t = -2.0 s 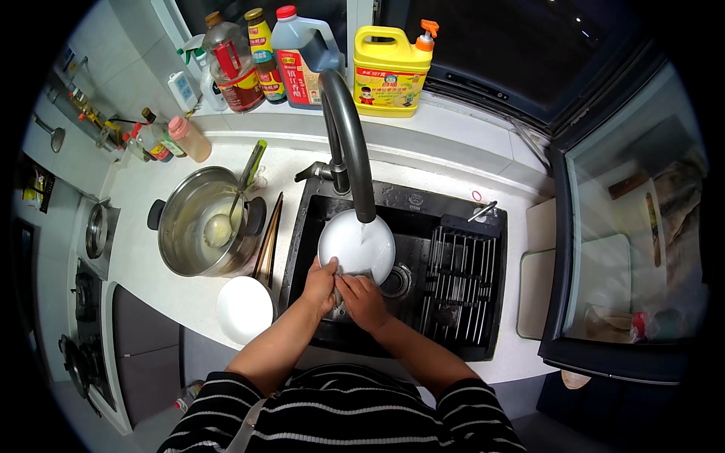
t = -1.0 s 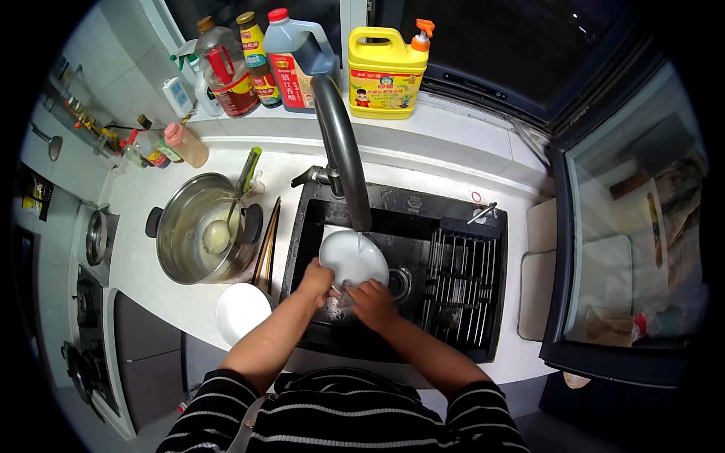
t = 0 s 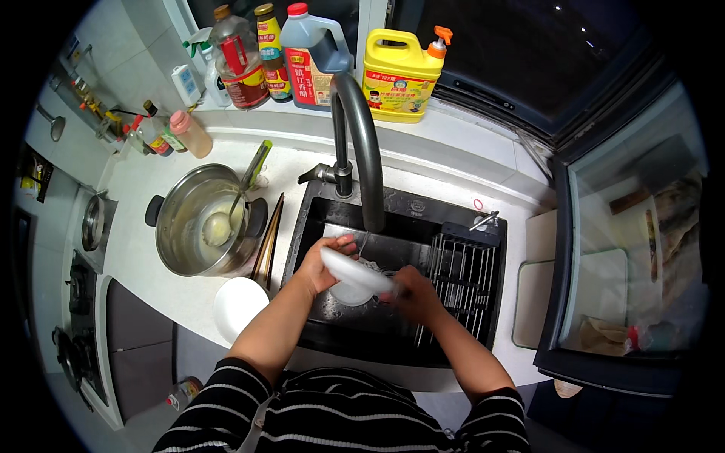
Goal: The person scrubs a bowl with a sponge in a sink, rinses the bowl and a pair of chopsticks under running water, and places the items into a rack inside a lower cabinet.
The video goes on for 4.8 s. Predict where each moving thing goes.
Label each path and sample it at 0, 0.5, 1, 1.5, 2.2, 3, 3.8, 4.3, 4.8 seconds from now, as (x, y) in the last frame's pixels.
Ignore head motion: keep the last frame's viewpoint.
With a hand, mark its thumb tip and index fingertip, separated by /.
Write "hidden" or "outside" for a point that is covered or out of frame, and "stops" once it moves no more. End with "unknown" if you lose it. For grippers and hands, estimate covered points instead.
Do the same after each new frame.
shallow white plate: (358, 272) (364, 254) (358, 275) (362, 247) (369, 256) (359, 261) (362, 265) (361, 250) (372, 247)
gray scouring sponge cloth: (395, 290) (417, 240) (368, 232) (412, 238) (392, 277) (394, 241) (384, 235) (407, 230) (415, 250)
left hand: (335, 237)/(353, 241) (355, 274)/(360, 253) (363, 295)/(362, 292) (328, 223)/(338, 226) (348, 234)/(348, 230) (355, 266)/(357, 256) (366, 292)/(364, 285) (324, 215)/(335, 219) (353, 241)/(332, 230)
right hand: (387, 294)/(394, 286) (410, 235)/(401, 230) (359, 252)/(364, 233) (398, 231)/(389, 233) (369, 267)/(383, 273) (384, 247)/(393, 233) (369, 233)/(378, 219) (394, 225)/(385, 230) (398, 236)/(394, 236)

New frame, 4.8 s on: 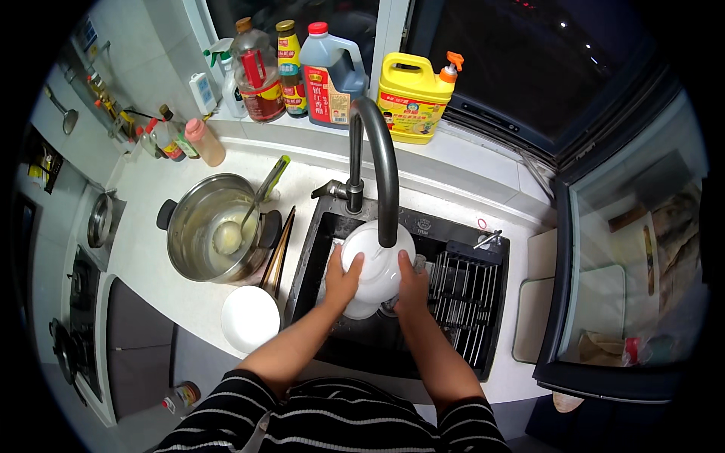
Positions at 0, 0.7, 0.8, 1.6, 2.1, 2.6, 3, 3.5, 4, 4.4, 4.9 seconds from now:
shallow white plate: (377, 262) (365, 248) (366, 250) (374, 260) (370, 259) (376, 277) (346, 263) (406, 274) (358, 264) (393, 270) (367, 293)
gray scouring sponge cloth: (418, 265) (380, 277) (384, 278) (405, 284) (419, 262) (429, 272) (389, 262) (452, 272) (401, 264) (403, 293) (389, 294)
left hand: (359, 256)/(338, 245) (356, 250)/(353, 243) (362, 265)/(353, 246) (338, 262)/(345, 247) (342, 257)/(336, 264) (351, 288)/(350, 286) (318, 271)/(319, 264) (377, 279)/(377, 273) (329, 272)/(329, 259) (357, 268)/(372, 256) (334, 303)/(347, 290)
right hand: (403, 252)/(398, 251) (376, 231)/(373, 237) (380, 226)/(377, 233) (409, 247)/(396, 254) (428, 249)/(423, 255) (440, 263)/(430, 269) (375, 261)/(375, 257) (434, 271)/(436, 270) (390, 261)/(387, 258) (408, 278)/(409, 269) (383, 291)/(385, 275)

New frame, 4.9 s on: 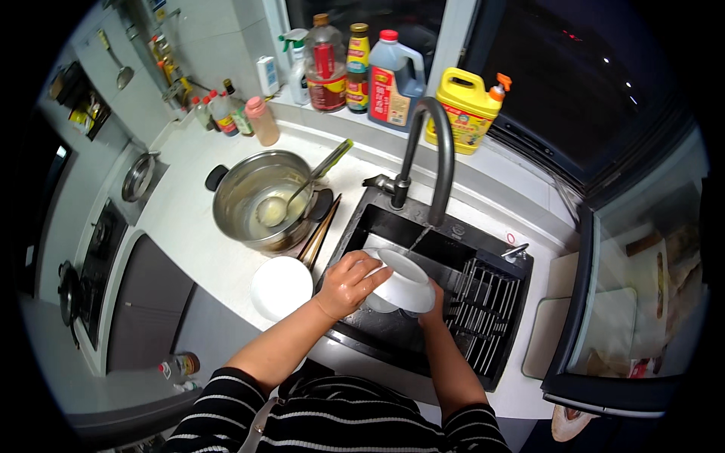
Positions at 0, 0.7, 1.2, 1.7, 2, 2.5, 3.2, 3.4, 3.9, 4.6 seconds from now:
shallow white plate: (400, 281) (193, 243) (236, 270) stops
white ceramic bowl: (381, 304) (381, 304) (381, 304) (387, 288) (379, 285) (390, 281) (403, 268) (403, 268) (401, 266) (413, 259)
gray scouring sponge cloth: (416, 291) (397, 290) (398, 290) (387, 305) (392, 281) (394, 291) (382, 285) (379, 288) (384, 289) (435, 289)
left hand: (374, 279)/(389, 267) (205, 272)/(207, 270) (239, 292)/(240, 291) (217, 295)/(211, 294) (313, 302)/(308, 281) (375, 277)/(374, 273) (386, 269)/(384, 260) (385, 265)/(387, 260) (382, 264)/(386, 257) (386, 230)/(400, 242)
right hand: (413, 284)/(417, 270) (402, 288)/(401, 274) (400, 302)/(400, 290) (380, 312)/(382, 311) (375, 299)/(383, 291) (391, 310)/(384, 297) (377, 288)/(381, 283) (384, 296)/(385, 287) (384, 298)/(387, 286) (451, 263)/(432, 261)

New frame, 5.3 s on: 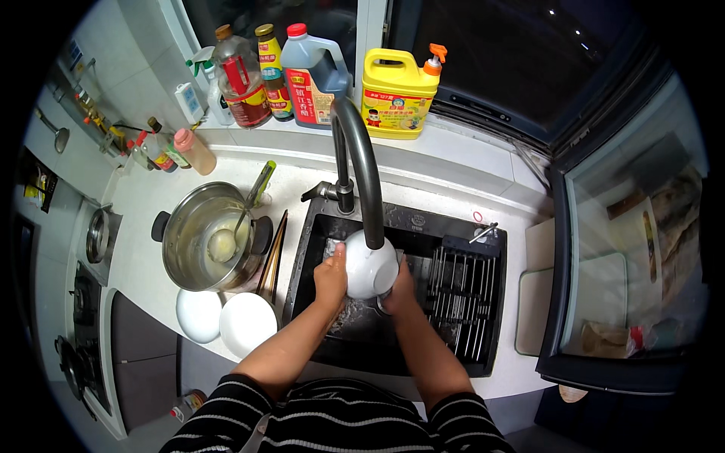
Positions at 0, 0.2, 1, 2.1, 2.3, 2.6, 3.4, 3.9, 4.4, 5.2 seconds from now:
white ceramic bowl: (370, 265) (357, 261) (365, 264) (352, 255) (373, 286) (373, 284) (371, 272) (369, 267) (361, 265) (357, 274)
gray scouring sponge cloth: (387, 297) (381, 260) (392, 251) (361, 262) (361, 258) (400, 249) (401, 273) (388, 279) (348, 290) (348, 302)
left hand: (336, 247)/(349, 261) (329, 245)/(346, 248) (362, 270)/(365, 264) (345, 248)/(353, 247) (354, 259)/(362, 259) (355, 251)/(367, 258) (366, 254)/(349, 242) (355, 264)/(354, 261) (342, 272)/(345, 259) (340, 284)/(340, 268)
right hand: (400, 255)/(380, 251) (376, 269)/(391, 252) (390, 251)/(388, 256) (363, 269)/(372, 246) (362, 264)/(360, 245) (394, 251)/(383, 259) (389, 260)/(387, 261) (373, 267)/(378, 269) (364, 308)/(354, 289) (359, 312)/(355, 299)

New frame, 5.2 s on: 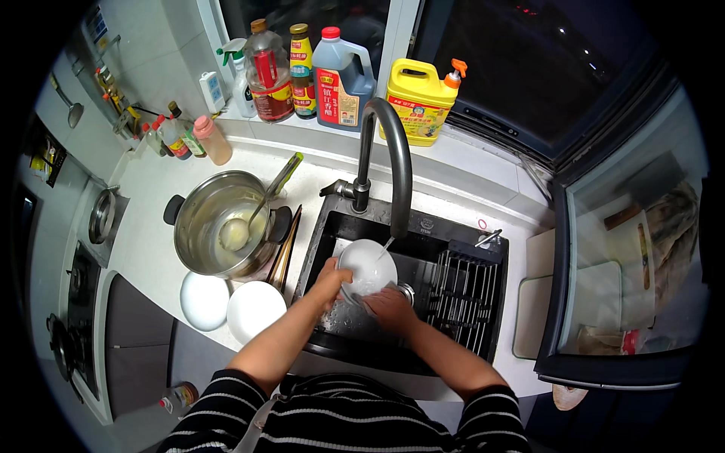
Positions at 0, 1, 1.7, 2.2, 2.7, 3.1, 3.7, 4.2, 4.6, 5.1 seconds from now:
white ceramic bowl: (367, 271) (377, 257) (379, 261) (377, 263) (378, 276) (370, 254) (366, 269) (360, 261) (359, 284) (355, 290)
gray scouring sponge cloth: (357, 297) (418, 250) (412, 256) (400, 255) (413, 248) (416, 245) (375, 291) (383, 298) (383, 289) (387, 307)
left hand: (351, 279)/(351, 264) (348, 232)/(363, 244) (350, 239)/(365, 245) (373, 249)/(374, 253) (366, 243)/(373, 256) (339, 233)/(352, 232) (374, 273)/(347, 265) (353, 287)/(331, 241) (349, 292)/(325, 260) (319, 309)/(338, 278)
right hand: (367, 308)/(364, 295) (412, 254)/(403, 249) (400, 265)/(409, 250) (394, 255)/(399, 247) (402, 243)/(394, 250) (401, 230)/(387, 236) (361, 290)/(366, 281) (372, 300)/(383, 291) (378, 291)/(387, 286) (373, 296)/(375, 286)

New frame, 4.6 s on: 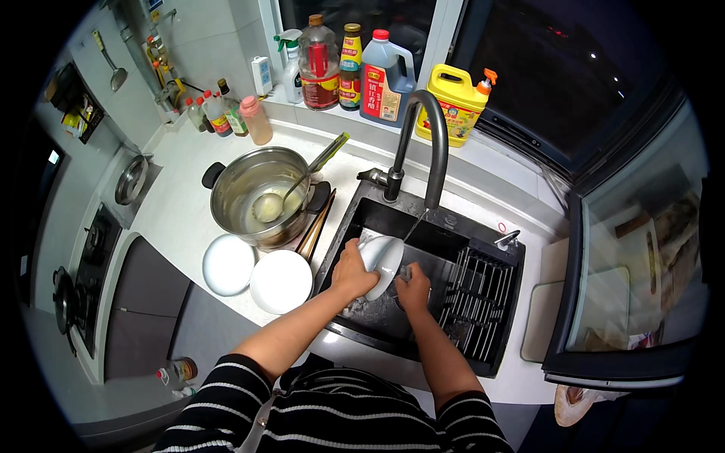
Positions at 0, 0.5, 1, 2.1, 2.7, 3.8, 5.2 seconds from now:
white ceramic bowl: (383, 265) (378, 270) (306, 277) (277, 282) stops
gray scouring sponge cloth: (403, 275) (406, 292) (353, 265) hidden (402, 275) (410, 246) (413, 236)
wooden chopsticks: (315, 229) (315, 229) (315, 229) (334, 244) (402, 253) (395, 263) (395, 276)
left hand: (373, 271)/(354, 239) (343, 281)/(367, 251) (277, 279)/(266, 269) (317, 268)/(306, 262) (393, 277)/(391, 287) (388, 283)/(384, 297) (377, 291)/(376, 307)
right hand: (399, 276)/(408, 272) (394, 280)/(397, 271) (333, 271)/(341, 263) (335, 246)/(353, 248) (391, 260)/(392, 260) (405, 240)/(397, 243) (407, 233)/(420, 243)

